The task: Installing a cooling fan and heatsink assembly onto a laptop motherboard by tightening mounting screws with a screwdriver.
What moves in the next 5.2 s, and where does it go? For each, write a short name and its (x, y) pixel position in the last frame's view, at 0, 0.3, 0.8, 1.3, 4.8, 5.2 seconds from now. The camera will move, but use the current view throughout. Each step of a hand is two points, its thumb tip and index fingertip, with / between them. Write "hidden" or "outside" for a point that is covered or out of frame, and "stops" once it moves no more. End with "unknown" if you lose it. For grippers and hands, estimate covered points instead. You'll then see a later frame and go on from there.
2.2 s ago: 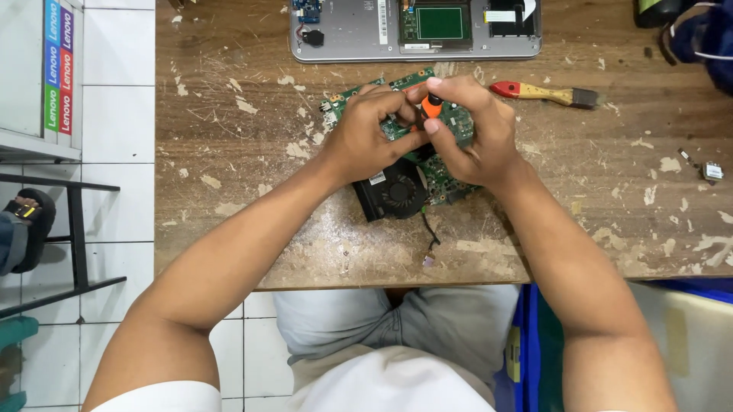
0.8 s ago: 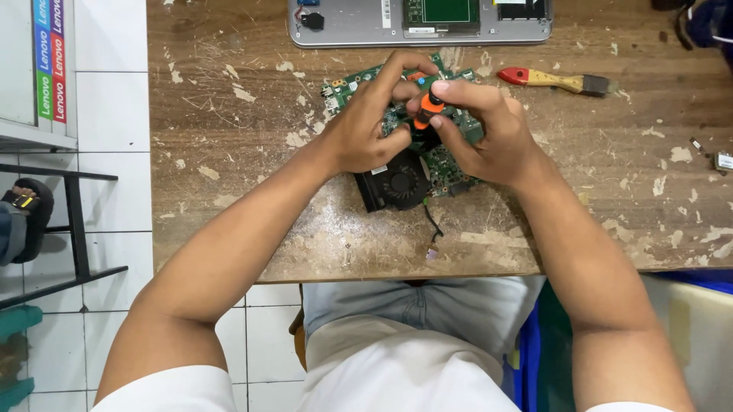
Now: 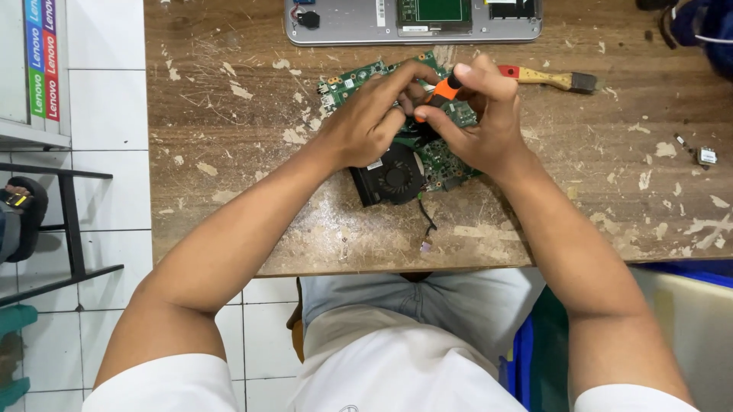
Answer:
orange and black screwdriver: (442, 93) (429, 101) (435, 90) (431, 102) (449, 74) (456, 96)
left hand: (402, 112)/(433, 88) (402, 104)/(433, 96) (402, 112)/(436, 79) (397, 117)/(418, 48) (429, 107)/(439, 65) (431, 124)/(435, 71)
right hand: (421, 111)/(460, 73) (427, 119)/(444, 83) (413, 113)/(448, 69) (413, 126)/(438, 83) (460, 21)/(454, 3) (429, 104)/(438, 91)

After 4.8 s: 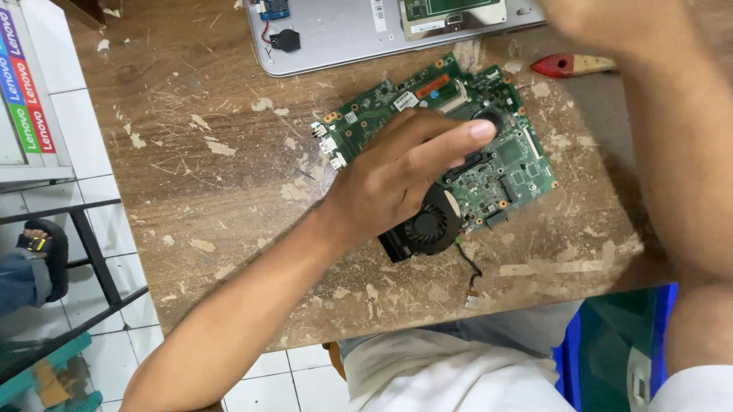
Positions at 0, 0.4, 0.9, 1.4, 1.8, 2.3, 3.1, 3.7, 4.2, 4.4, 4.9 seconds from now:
orange and black screwdriver: (486, 124) (496, 149) (507, 155) (499, 167) (503, 138) (577, 111) (546, 126) (528, 150) (524, 145) (517, 144) (514, 149)
left hand: (457, 154)/(474, 130) (460, 168)/(466, 128) (468, 162)/(460, 112) (465, 164)/(466, 117) (458, 158)/(482, 106) (445, 170)/(473, 114) (466, 192)/(474, 138) (463, 191)/(479, 138) (464, 191)/(479, 160) (465, 190)/(471, 159) (466, 192)/(465, 162)
right hand: (492, 36)/(483, 14) (460, 170)/(471, 150) (485, 177)/(466, 137) (440, 172)/(474, 166) (475, 160)/(476, 129) (602, 91)/(666, 60) (513, 131)/(547, 89) (524, 158)/(521, 131) (505, 168)/(516, 124) (494, 160)/(514, 134) (472, 159)/(518, 143)

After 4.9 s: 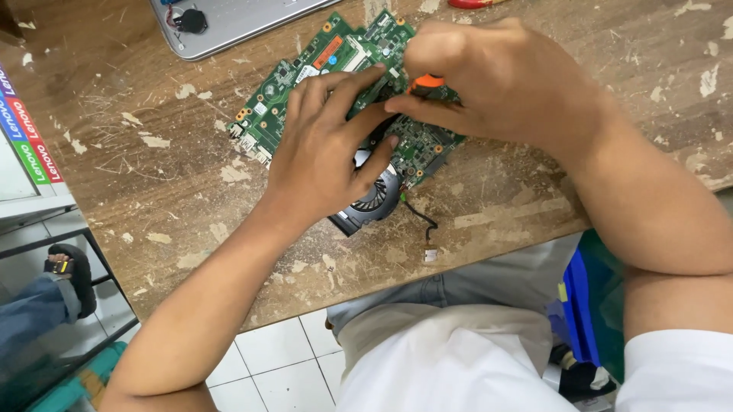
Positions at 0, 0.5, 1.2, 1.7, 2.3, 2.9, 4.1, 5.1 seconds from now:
orange and black screwdriver: (425, 84) (423, 83) (415, 85) (420, 68) (416, 69) (414, 76) (413, 81) (412, 82)
left hand: (396, 139)/(389, 109) (398, 140)/(391, 111) (394, 152)/(393, 110) (386, 155)/(397, 118) (391, 157)/(400, 113) (386, 158)/(398, 111) stops
right hand: (388, 102)/(427, 76) (400, 109)/(428, 65) (408, 94)/(403, 69) (410, 88)/(388, 44) (409, 101)/(420, 30) (422, 100)/(408, 32) (394, 95)/(412, 49) (414, 95)/(416, 47)

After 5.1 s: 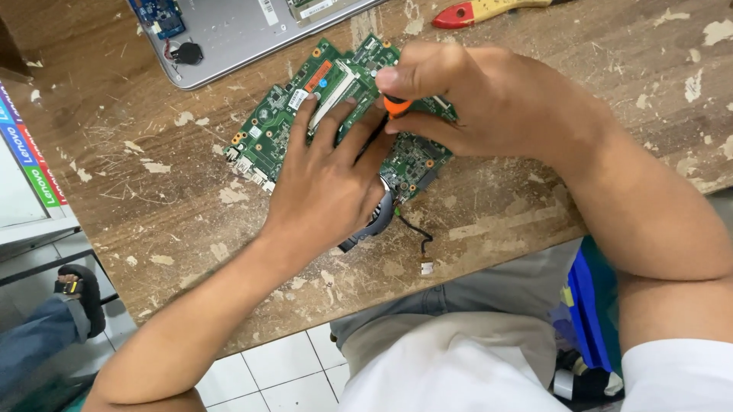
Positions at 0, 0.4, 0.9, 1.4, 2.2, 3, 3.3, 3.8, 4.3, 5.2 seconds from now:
orange and black screwdriver: (396, 105) (398, 96) (401, 89) (397, 88) (400, 86) (399, 91) (402, 82) (404, 89) (408, 81) (395, 66)
right hand: (400, 117)/(396, 75) (390, 114)/(399, 57) (384, 117)/(407, 51) (382, 117)/(396, 52) (392, 115)/(404, 54) (403, 118)/(397, 55) (407, 118)/(405, 44) (406, 118)/(407, 54) (400, 119)/(418, 45) (396, 93)/(405, 31)

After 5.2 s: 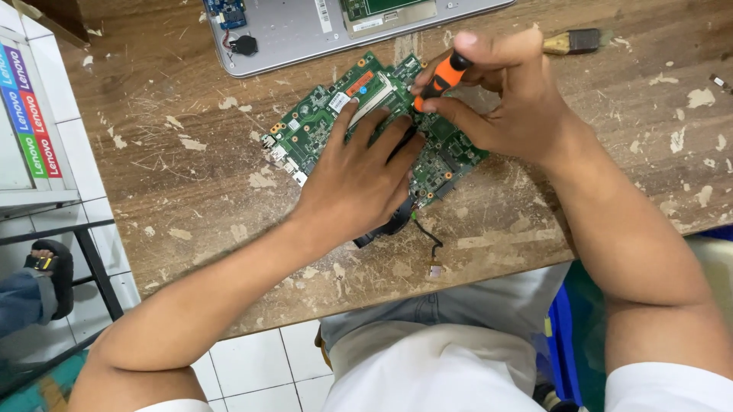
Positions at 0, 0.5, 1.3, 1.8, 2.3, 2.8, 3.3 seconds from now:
orange and black screwdriver: (442, 79) (436, 84) (454, 87) (453, 88) (454, 85) (462, 82) (445, 101)
right hand: (434, 104)/(462, 49) (415, 107)/(454, 66) (439, 115)/(473, 46) (439, 118)/(470, 50) (439, 108)/(474, 47) (452, 116)/(486, 49) (441, 124)/(456, 74)

